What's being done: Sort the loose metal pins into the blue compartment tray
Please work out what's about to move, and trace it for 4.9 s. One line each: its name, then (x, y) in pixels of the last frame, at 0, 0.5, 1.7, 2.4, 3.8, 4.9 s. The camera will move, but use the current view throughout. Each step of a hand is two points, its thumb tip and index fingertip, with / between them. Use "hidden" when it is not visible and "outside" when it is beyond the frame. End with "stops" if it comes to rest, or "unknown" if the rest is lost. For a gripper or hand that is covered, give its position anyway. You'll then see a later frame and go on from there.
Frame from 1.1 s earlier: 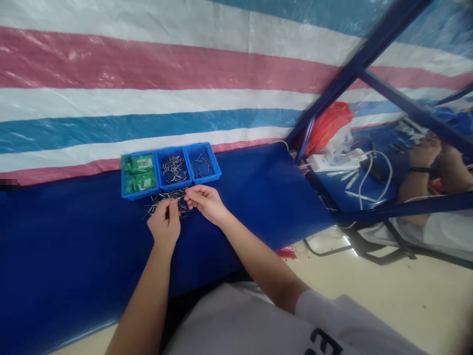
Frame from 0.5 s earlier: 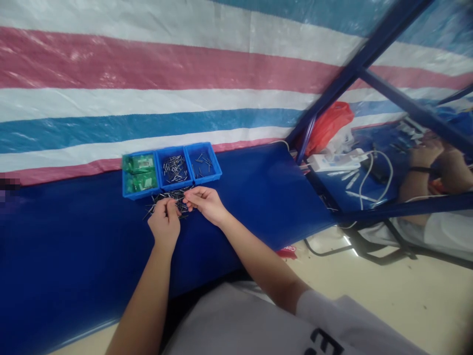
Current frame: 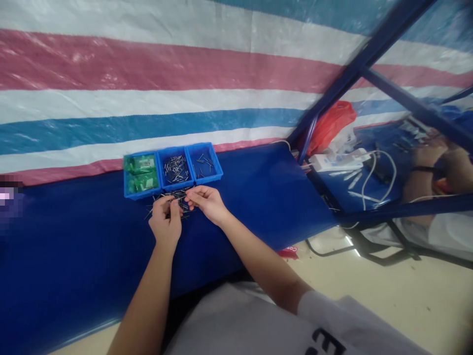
left hand: (174, 200)/(173, 198) (178, 201)/(175, 196) (173, 203)/(178, 213) (176, 204)/(178, 202) stops

